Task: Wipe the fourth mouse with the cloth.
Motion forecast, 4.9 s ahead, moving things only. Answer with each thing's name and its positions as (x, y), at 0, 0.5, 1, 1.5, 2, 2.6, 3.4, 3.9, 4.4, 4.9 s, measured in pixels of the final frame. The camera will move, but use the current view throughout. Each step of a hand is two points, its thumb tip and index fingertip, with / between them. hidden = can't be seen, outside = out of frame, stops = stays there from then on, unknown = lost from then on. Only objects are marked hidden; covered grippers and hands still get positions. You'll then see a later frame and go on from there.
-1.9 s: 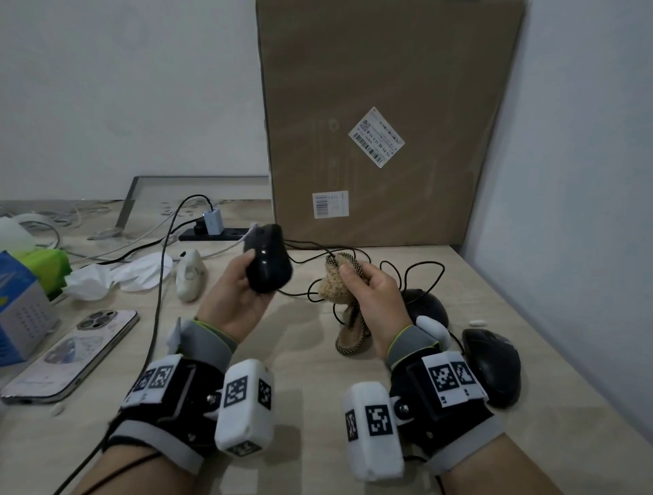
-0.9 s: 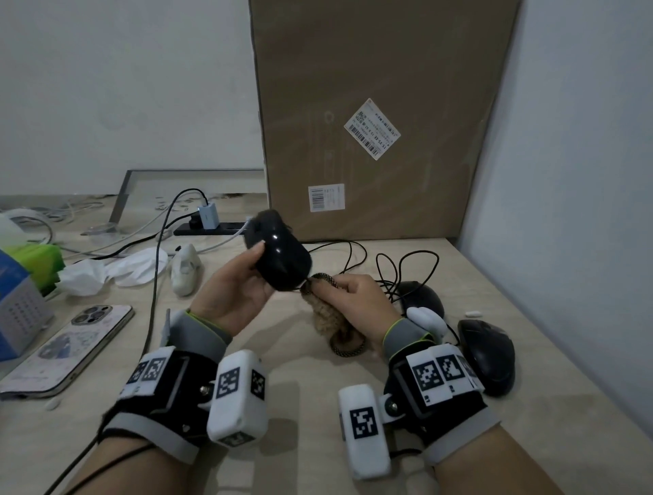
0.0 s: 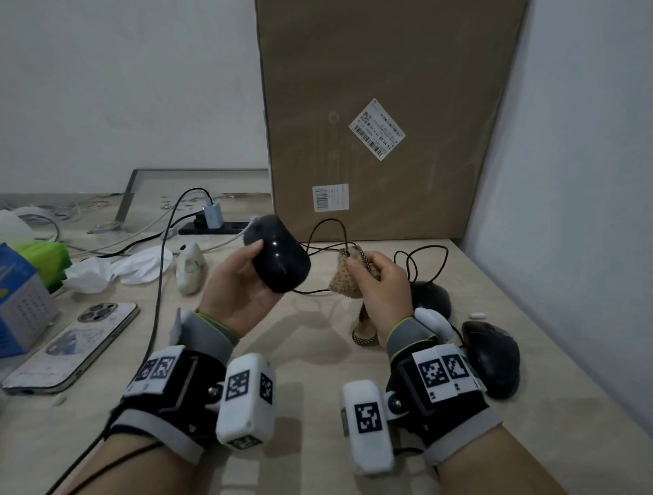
glossy black wired mouse: (276, 253) (296, 261) (240, 244) (307, 270) (220, 246) (296, 259) (315, 277) (202, 248) (313, 268) (202, 236)
tan knitted cloth: (352, 285) (338, 305) (352, 288) (344, 315) (354, 286) (334, 303) (339, 318) (355, 288) (343, 292) (344, 291)
left hand: (271, 243)/(284, 229) (289, 249)/(304, 245) (229, 237)/(243, 230) (303, 266)/(325, 260) (212, 234)/(219, 230) (288, 243)/(304, 241) (314, 271)/(333, 270) (193, 232)/(200, 229) (306, 255)/(323, 258) (191, 214)/(198, 215)
right hand: (349, 256)/(349, 256) (313, 286)/(315, 289) (345, 260)/(343, 272) (320, 281)/(314, 288) (346, 258)/(349, 275) (318, 286)/(315, 289) (328, 291)/(316, 288) (350, 269)/(355, 284) (331, 278)/(324, 272) (336, 278)/(339, 285)

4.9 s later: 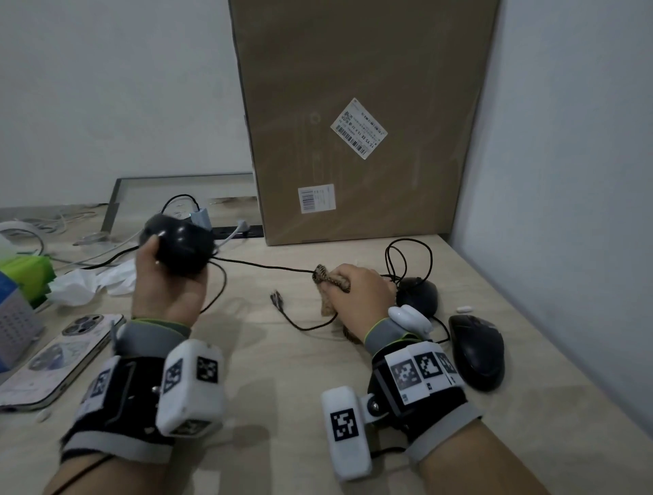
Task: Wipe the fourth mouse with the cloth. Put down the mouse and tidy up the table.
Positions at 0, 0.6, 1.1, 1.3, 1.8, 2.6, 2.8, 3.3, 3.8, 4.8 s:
glossy black wired mouse: (179, 244) (278, 280) (233, 263) (182, 257) (245, 296) (253, 314) (248, 320) stops
tan knitted cloth: (330, 292) (338, 290) (318, 293) (330, 292) (342, 297) (341, 300) (340, 299) (340, 299) (340, 300) (320, 301)
left hand: (169, 222)/(178, 223) (287, 264)/(314, 265) (244, 244)/(269, 237) (188, 238)/(201, 229) (270, 266)/(281, 270) (268, 285)/(242, 273) (262, 285)/(229, 271) (209, 297)/(204, 283) (187, 294)/(193, 299) (302, 287)/(302, 292)
right hand: (322, 279)/(325, 285) (319, 273)/(316, 274) (308, 284)/(311, 288) (323, 274)/(325, 278) (341, 263)/(345, 282) (335, 268)/(336, 278) (334, 269)/(335, 278) (334, 271)/(334, 280) (334, 271)/(334, 281) (304, 286)/(309, 293)

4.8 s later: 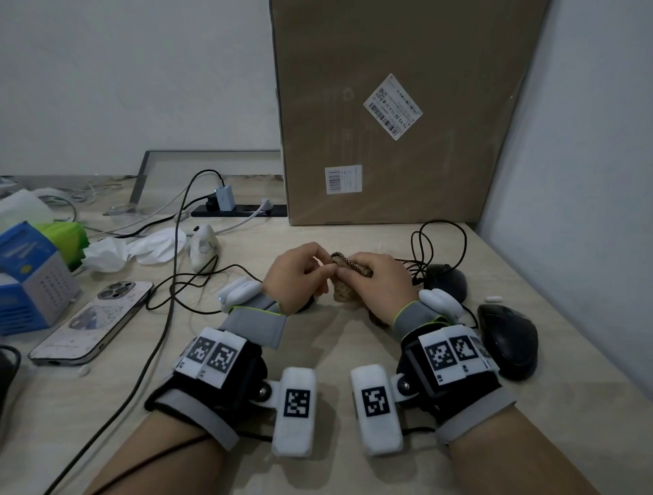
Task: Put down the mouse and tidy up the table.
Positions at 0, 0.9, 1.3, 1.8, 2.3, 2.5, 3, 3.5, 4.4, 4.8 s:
tan knitted cloth: (348, 281) (361, 283) (361, 282) (350, 288) (352, 291) (354, 292) (365, 287) (353, 296) stops
left hand: (331, 265)/(331, 270) (297, 256)/(311, 263) (303, 258)/(314, 259) (322, 259)/(315, 270) (330, 265)/(333, 273) (332, 266)/(334, 276) (319, 257)/(334, 265) (332, 268)/(335, 274) (326, 262)/(334, 272) (341, 270)/(343, 273)
right hand: (333, 264)/(337, 273) (362, 240)/(367, 251) (359, 239)/(360, 249) (335, 252)/(349, 251) (335, 254)/(357, 245) (342, 248)/(355, 250) (379, 232)/(377, 243) (338, 253)/(363, 247) (348, 244)/(351, 245) (345, 244)/(360, 240)

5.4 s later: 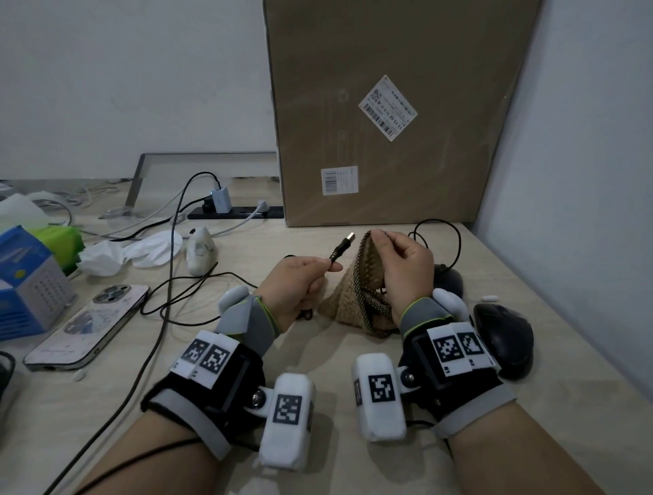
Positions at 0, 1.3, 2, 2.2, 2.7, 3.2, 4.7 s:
glossy black wired mouse: (303, 312) (303, 312) (303, 312) (303, 312) (303, 312) (338, 299) (422, 282)
tan knitted cloth: (359, 289) (353, 298) (358, 301) (356, 308) (355, 311) (417, 268) (503, 305)
left hand: (325, 261)/(340, 273) (326, 262)/(329, 276) (280, 264)/(282, 277) (282, 270)/(283, 271) (289, 284)/(295, 293) (321, 288)/(323, 289) (403, 286)/(410, 269)
right hand: (373, 228)/(366, 236) (348, 241)/(359, 246) (376, 250)/(378, 251) (361, 264)/(356, 263) (328, 318)/(339, 283) (425, 243)/(418, 246) (494, 297)/(503, 284)

